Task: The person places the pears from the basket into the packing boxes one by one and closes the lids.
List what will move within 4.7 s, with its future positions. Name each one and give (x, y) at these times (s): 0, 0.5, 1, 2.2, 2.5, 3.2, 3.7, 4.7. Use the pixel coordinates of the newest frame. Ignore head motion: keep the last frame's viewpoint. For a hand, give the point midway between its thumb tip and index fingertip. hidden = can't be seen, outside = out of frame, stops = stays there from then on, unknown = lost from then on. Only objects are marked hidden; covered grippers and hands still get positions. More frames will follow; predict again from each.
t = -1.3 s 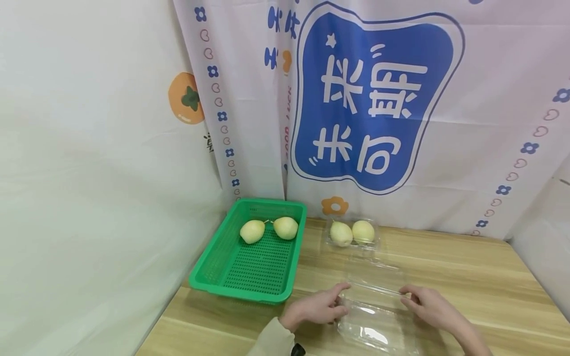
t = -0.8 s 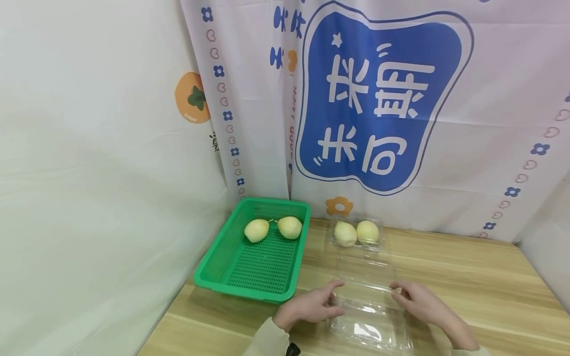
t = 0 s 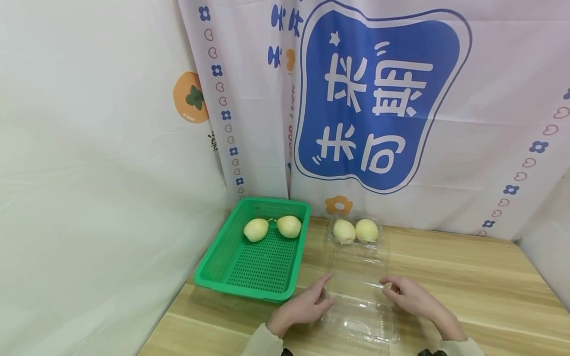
left hand: (326, 286) (326, 282) (333, 278) (302, 228) (295, 221) (281, 213) (273, 214) (263, 218)

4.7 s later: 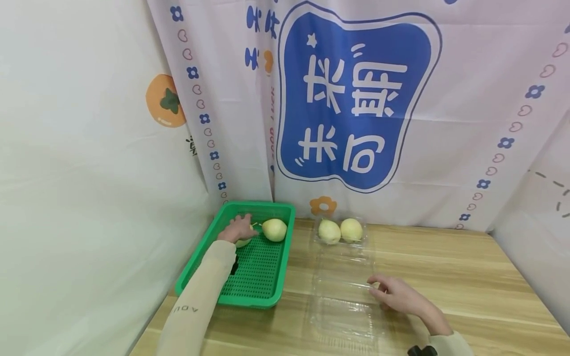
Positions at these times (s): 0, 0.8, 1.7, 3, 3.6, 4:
pale yellow pear: (241, 237) (243, 236) (246, 239) (251, 230) (255, 224) (263, 222)
left hand: (247, 223) (242, 228) (247, 235) (252, 225) (258, 217) (265, 214)

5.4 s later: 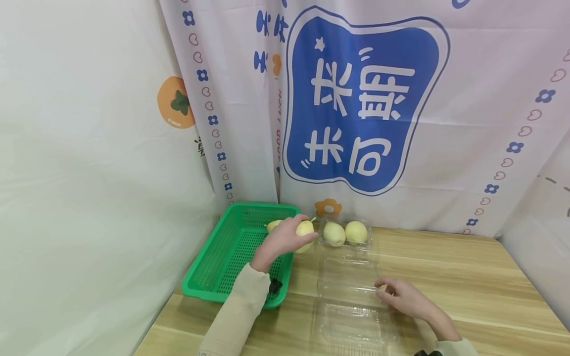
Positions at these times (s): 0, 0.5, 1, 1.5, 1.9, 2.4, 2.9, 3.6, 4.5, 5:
pale yellow pear: (304, 235) (315, 248) (332, 261) (347, 276) (355, 285) (363, 296) (367, 304) (368, 312) (372, 324) (371, 326)
left hand: (305, 227) (317, 240) (336, 255) (352, 273) (359, 279) (369, 294) (373, 299) (374, 304) (377, 319) (378, 314)

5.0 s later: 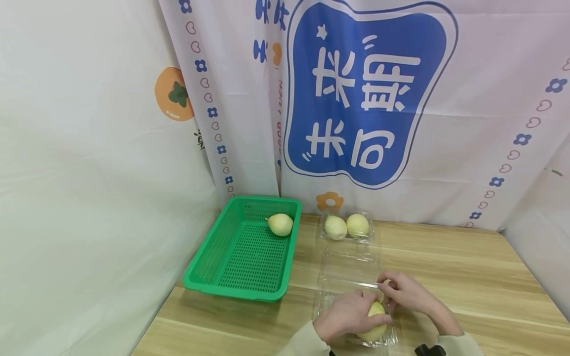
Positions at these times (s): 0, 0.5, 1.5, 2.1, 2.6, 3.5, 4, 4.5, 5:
left hand: (380, 308) (372, 306) (368, 298) (357, 289) (346, 274) (328, 245) (321, 231) (311, 219) (300, 212)

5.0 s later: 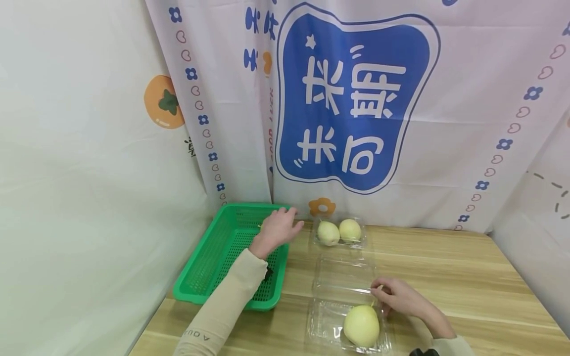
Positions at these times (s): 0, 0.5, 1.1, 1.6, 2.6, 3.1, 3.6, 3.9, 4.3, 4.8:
left hand: (293, 218) (285, 218) (283, 218) (280, 218) (276, 221) (275, 223) (271, 225) (270, 229) (272, 231) (271, 233)

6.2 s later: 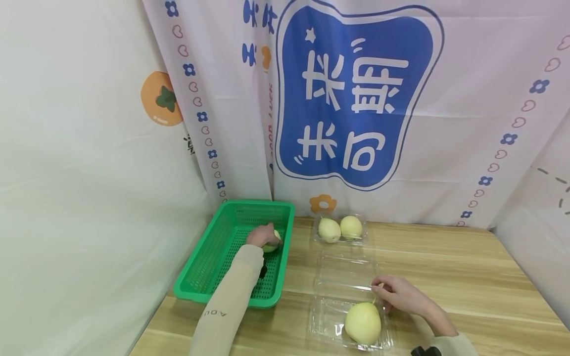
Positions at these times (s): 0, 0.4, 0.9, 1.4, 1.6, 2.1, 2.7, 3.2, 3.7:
pale yellow pear: (273, 240) (272, 240) (273, 236) (272, 233) (272, 230) (274, 228) (281, 224) (290, 226) (301, 232)
left hand: (270, 234) (270, 235) (271, 229) (270, 224) (269, 221) (270, 217) (280, 214) (290, 217) (299, 223)

